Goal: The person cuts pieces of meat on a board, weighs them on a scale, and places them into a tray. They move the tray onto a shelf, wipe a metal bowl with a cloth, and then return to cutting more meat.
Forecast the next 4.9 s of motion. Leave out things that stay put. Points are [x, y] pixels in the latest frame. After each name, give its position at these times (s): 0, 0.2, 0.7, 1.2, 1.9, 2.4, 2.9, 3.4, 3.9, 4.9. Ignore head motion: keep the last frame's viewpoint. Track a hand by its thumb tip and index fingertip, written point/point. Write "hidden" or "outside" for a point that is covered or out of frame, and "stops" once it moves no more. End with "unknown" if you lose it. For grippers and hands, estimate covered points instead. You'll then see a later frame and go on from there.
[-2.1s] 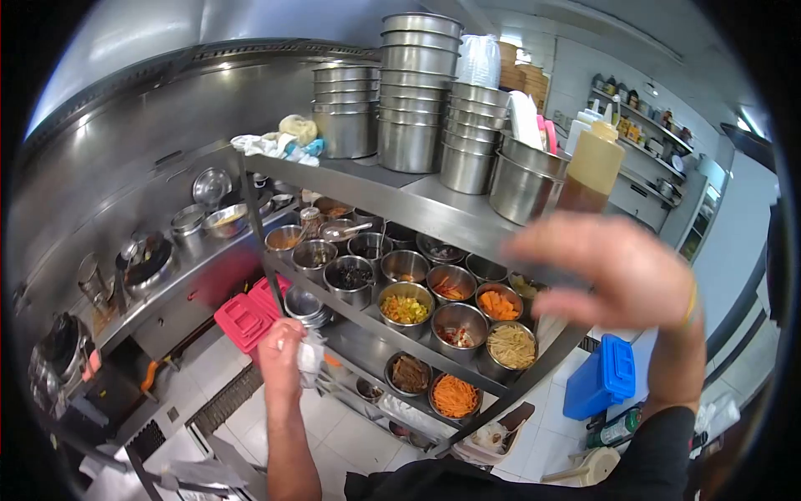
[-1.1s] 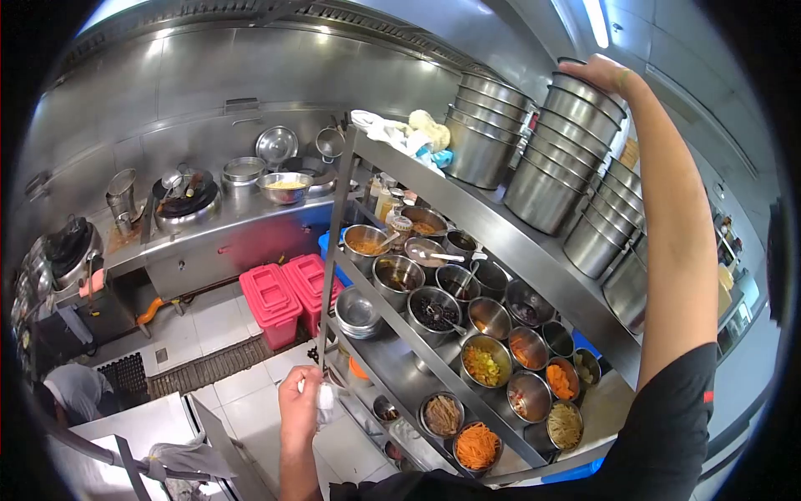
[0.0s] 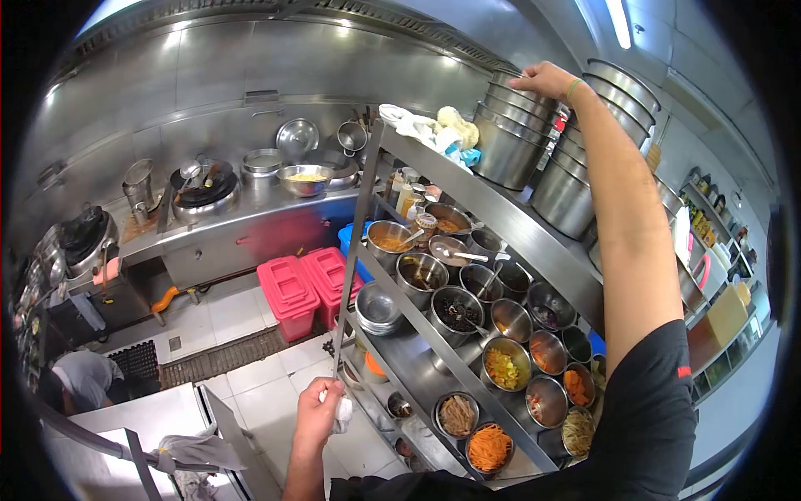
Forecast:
labelled steel container: [522, 90] [523, 92] [524, 89] [527, 91] [532, 68] [483, 86] outside outside outside [626, 487]
white wiping cloth: [340, 412] [339, 417] [337, 420] [336, 428] [336, 431] [371, 446] outside outside outside hidden
left hand: [340, 385]/[341, 393] [339, 390]/[341, 399] [336, 394]/[340, 402] [334, 400]/[338, 407] [334, 403]/[338, 411] [343, 404]/[360, 412] outside outside outside outside
right hand: [508, 83]/[528, 93] [508, 80]/[531, 90] [513, 72]/[524, 82] [511, 75]/[517, 93] [525, 54]/[529, 58] [513, 61]/[498, 49] outside outside outside [625, 488]/[627, 479]

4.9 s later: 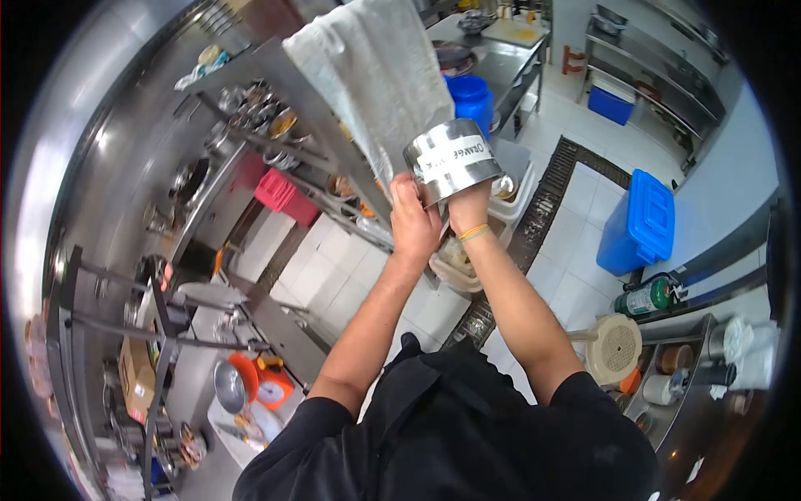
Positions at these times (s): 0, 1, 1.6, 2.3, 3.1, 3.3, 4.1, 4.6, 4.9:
labelled steel container: [452, 162] [251, 485] outside [431, 359] [542, 179] [534, 132] [515, 82] [522, 85] [508, 89]
white wiping cloth: hidden [326, 463] outside [231, 485] hidden hidden hidden hidden hidden
left hand: [427, 196]/[417, 186] outside outside [405, 377]/[400, 375] [521, 171]/[512, 180] [512, 127]/[505, 136] [509, 85]/[508, 88] [516, 87]/[516, 91] [506, 93]/[503, 97]
right hand: [449, 163]/[451, 151] [335, 452]/[335, 447] [243, 481]/[243, 477] [555, 357]/[555, 359] [573, 226]/[572, 230] [550, 140]/[551, 146] outside outside outside

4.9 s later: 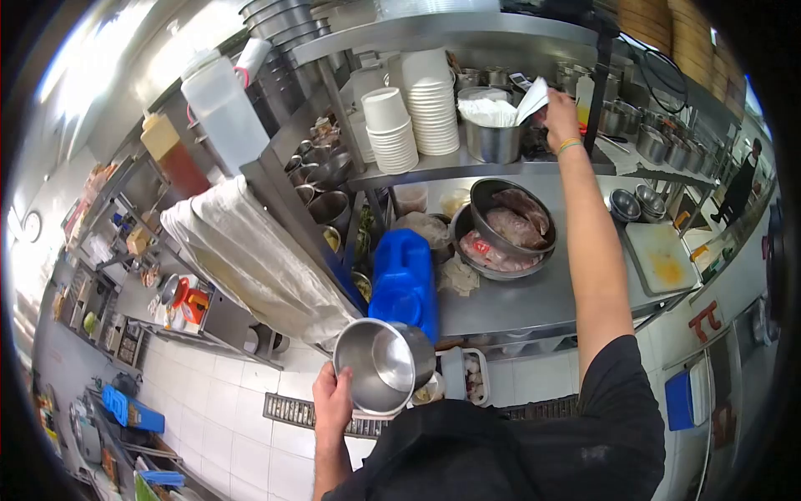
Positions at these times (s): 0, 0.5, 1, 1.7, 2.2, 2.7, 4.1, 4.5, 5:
labelled steel container: [382, 364] [367, 328] [362, 344] [344, 338] [342, 337] [339, 345] [277, 379] [275, 395] [226, 409]
white paper napkin: [532, 100] [362, 321] [364, 375] hidden hidden [339, 366] [257, 392] [247, 391] [234, 389]
left hand: [346, 368]/[349, 367] [338, 331]/[331, 343] [328, 359]/[320, 371] [323, 357]/[315, 368] [311, 356]/[307, 367] [307, 361]/[299, 374] [258, 398]/[252, 409] [261, 406]/[256, 416] [231, 430]/[228, 436]
right hand: [547, 87]/[540, 88] [378, 321]/[381, 314] [380, 388]/[382, 381] [362, 372]/[362, 367] [343, 327]/[344, 325] [352, 365]/[353, 366] [267, 395]/[271, 397] [295, 398]/[300, 400] [245, 395]/[238, 388]

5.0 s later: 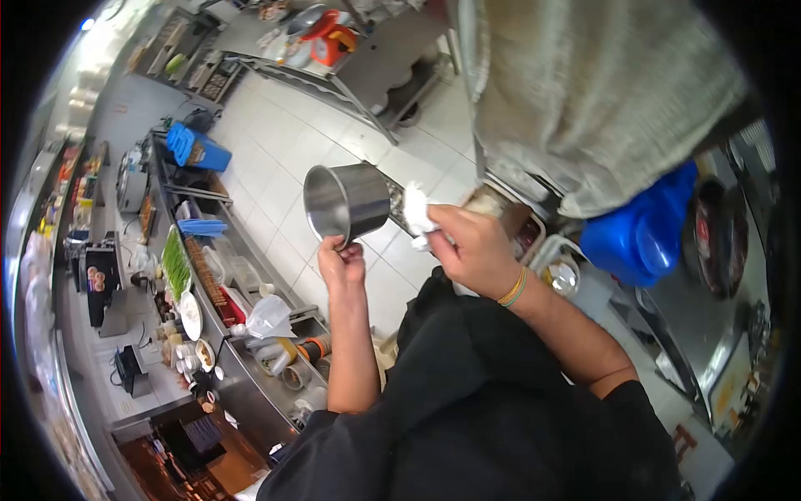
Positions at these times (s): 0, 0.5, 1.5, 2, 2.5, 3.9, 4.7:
labelled steel container: [347, 203] [283, 191] [263, 107] [223, 77] [222, 37] outside outside
white paper napkin: [418, 213] [280, 148] hidden hidden hidden hidden hidden
left hand: [339, 235]/[332, 244] [281, 204]/[281, 198] [255, 129]/[256, 124] [217, 96]/[216, 94] [225, 50]/[221, 51] outside [281, 8]/[283, 9]
right hand: [434, 233]/[427, 216] [291, 150]/[287, 153] [472, 205]/[482, 214] [362, 103]/[370, 107] [275, 65]/[279, 65] [265, 47]/[273, 40] [258, 49]/[264, 46]

